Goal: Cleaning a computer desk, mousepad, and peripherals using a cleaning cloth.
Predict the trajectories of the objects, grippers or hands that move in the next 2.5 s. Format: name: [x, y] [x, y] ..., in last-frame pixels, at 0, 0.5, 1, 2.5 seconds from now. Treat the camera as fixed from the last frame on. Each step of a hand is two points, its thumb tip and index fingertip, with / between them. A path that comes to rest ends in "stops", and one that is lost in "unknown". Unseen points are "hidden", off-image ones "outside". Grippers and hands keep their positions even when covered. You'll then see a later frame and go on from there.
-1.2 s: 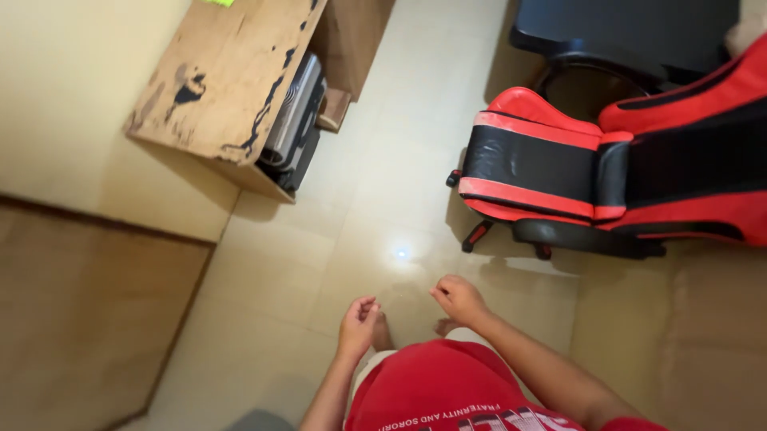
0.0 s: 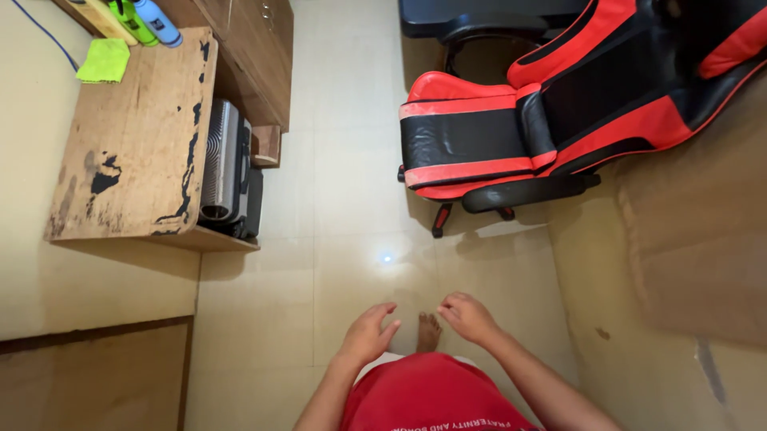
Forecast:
left hand: [395, 324]/[392, 307] [383, 321]/[379, 304] [382, 311]/[375, 278] [381, 307]/[370, 270]
right hand: [439, 311]/[443, 309] [422, 305]/[426, 300] [425, 291]/[427, 269] [423, 289]/[424, 257]

